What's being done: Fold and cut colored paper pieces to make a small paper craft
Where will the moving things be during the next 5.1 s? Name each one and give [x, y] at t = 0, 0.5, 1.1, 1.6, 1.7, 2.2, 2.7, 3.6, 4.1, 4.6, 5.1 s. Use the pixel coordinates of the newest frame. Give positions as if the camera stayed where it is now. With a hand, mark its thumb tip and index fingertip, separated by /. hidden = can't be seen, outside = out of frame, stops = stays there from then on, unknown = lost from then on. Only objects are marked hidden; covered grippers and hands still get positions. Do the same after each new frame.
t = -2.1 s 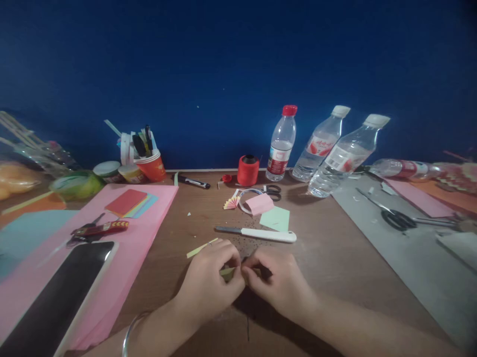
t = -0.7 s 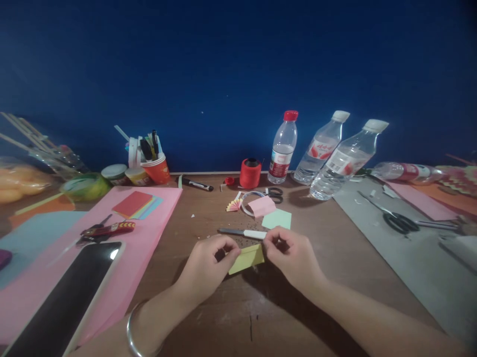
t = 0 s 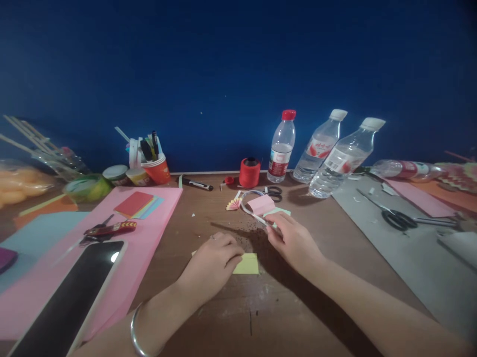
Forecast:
yellow paper sheet: [245, 264] [239, 258] [238, 257] [230, 244] [230, 243] [230, 244] [237, 252] [247, 252] [247, 251] [248, 250] [250, 255]
white-handled knife: [271, 225] [272, 228] [269, 234] [265, 241] [265, 241] [262, 239] [266, 247] [268, 244] stops
left hand: [240, 256]/[245, 259] [225, 244]/[239, 244] [227, 268]/[231, 274] [219, 265]/[230, 250] [219, 265]/[230, 250] [223, 268]/[231, 253] [231, 273]/[235, 270] [245, 269]/[249, 242] unknown
right hand: [273, 228]/[265, 222] [286, 234]/[277, 230] [283, 238]/[276, 238] [280, 242]/[271, 242] [280, 242]/[272, 244] [277, 241]/[269, 240] [283, 250]/[277, 252] [285, 244]/[286, 254] [290, 243]/[288, 253] [284, 239]/[278, 246] [286, 243]/[281, 249]

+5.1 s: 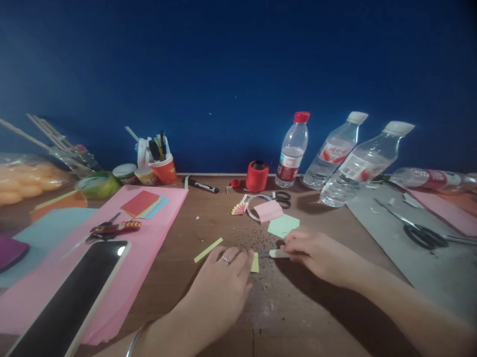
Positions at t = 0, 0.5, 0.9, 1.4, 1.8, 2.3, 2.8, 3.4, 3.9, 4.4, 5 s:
yellow paper sheet: [255, 264] [257, 275] [258, 274] [260, 276] [262, 278] [262, 278] [262, 279] [267, 283] [263, 281] stops
white-handled knife: [278, 254] [285, 265] [281, 263] [279, 264] [284, 265] [282, 263] [284, 262] [287, 265] [287, 264] [283, 263] [277, 261]
left hand: [251, 282]/[257, 256] [250, 289]/[261, 267] [250, 289]/[261, 266] [251, 291]/[264, 270] [248, 294]/[263, 270] [250, 294]/[262, 273] [250, 294]/[263, 274] [253, 300]/[268, 278] [252, 297]/[255, 277] [252, 296]/[257, 270] [254, 295]/[257, 272]
right hand: [295, 255]/[289, 260] [306, 264]/[299, 271] [299, 265]/[295, 270] [297, 266]/[291, 270] [303, 265]/[295, 274] [298, 262]/[292, 269] [300, 260]/[292, 267] [304, 263]/[301, 271] [305, 262]/[306, 274] [299, 262]/[297, 273] [292, 260]/[287, 268]

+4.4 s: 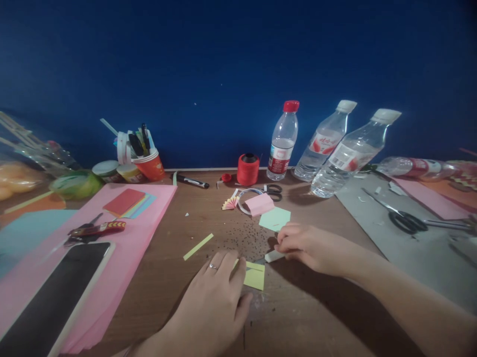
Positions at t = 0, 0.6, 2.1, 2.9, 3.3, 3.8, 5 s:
yellow paper sheet: [253, 276] [253, 276] [248, 273] [246, 271] [248, 273] [248, 271] [241, 273]
white-handled knife: [274, 256] [268, 254] [261, 251] [257, 250] [253, 242] [291, 200] [299, 210]
left hand: [242, 291]/[248, 265] [244, 290]/[248, 267] [244, 298]/[256, 267] [244, 298]/[256, 264] [247, 298]/[258, 265] [235, 270]/[246, 264] [233, 266]/[234, 268]
right hand: [289, 254]/[288, 265] [282, 252]/[278, 261] [274, 251]/[270, 258] [272, 249]/[265, 254] [268, 244]/[260, 246] [304, 208]/[299, 205] [294, 213]/[289, 204]

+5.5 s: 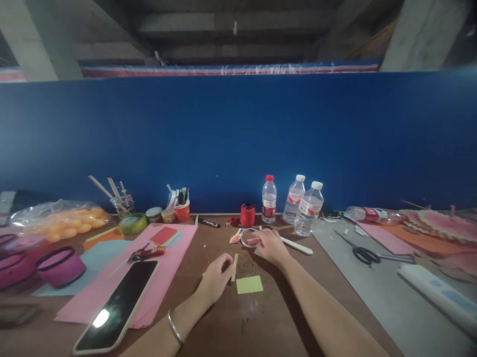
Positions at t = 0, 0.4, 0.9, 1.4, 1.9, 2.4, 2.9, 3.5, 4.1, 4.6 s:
white tape roll: [250, 238] [250, 238] [253, 229] [240, 242] [236, 248] [224, 244] [225, 245] [249, 247] [259, 257] [258, 260]
small pink paper square: [255, 238] [265, 232] [279, 224] stops
narrow yellow paper strip: [234, 268] [234, 256] [236, 263] [236, 268] [236, 268] [236, 268] [236, 268] [237, 271] [233, 265] [232, 264]
left hand: [232, 266]/[232, 270] [230, 266]/[235, 268] [231, 270]/[239, 266] [228, 253]/[228, 246] [229, 253]/[230, 254] [228, 257]/[228, 256] [228, 256]/[230, 252] [232, 272]/[242, 261] [230, 268]/[231, 273] [224, 269]/[233, 265]
right hand: [262, 242]/[254, 235] [271, 232]/[265, 223] [264, 226]/[260, 229] [251, 229]/[246, 235] [245, 235]/[240, 241] [231, 250]/[226, 246] [231, 249]/[230, 250] [251, 223]/[253, 225] [251, 226]/[253, 228] [248, 230]/[250, 232]

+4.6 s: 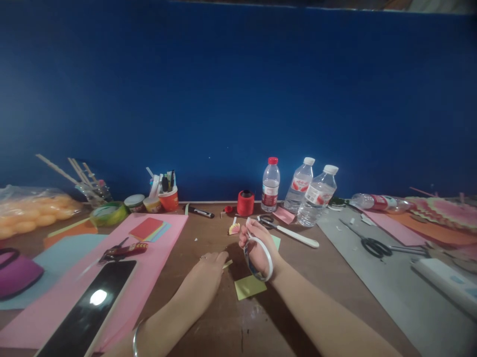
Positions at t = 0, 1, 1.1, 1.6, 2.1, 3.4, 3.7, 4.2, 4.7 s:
white tape roll: [259, 259] [249, 278] [241, 285] [229, 282] [233, 271] [223, 290] stops
narrow yellow paper strip: [227, 263] [223, 249] [224, 250] [225, 246] [229, 248] [219, 252] stops
left hand: [219, 268]/[229, 263] [223, 252]/[220, 246] [224, 253]/[221, 247] [227, 257]/[222, 253] [228, 259]/[225, 255] [220, 253]/[222, 251] [218, 255]/[222, 253] [219, 253]/[225, 251] [219, 251]/[225, 253]
right hand: [248, 224]/[250, 227] [233, 239]/[238, 237] [229, 244]/[237, 241] [226, 245]/[236, 244] [234, 238]/[243, 238] [223, 251]/[224, 256] stops

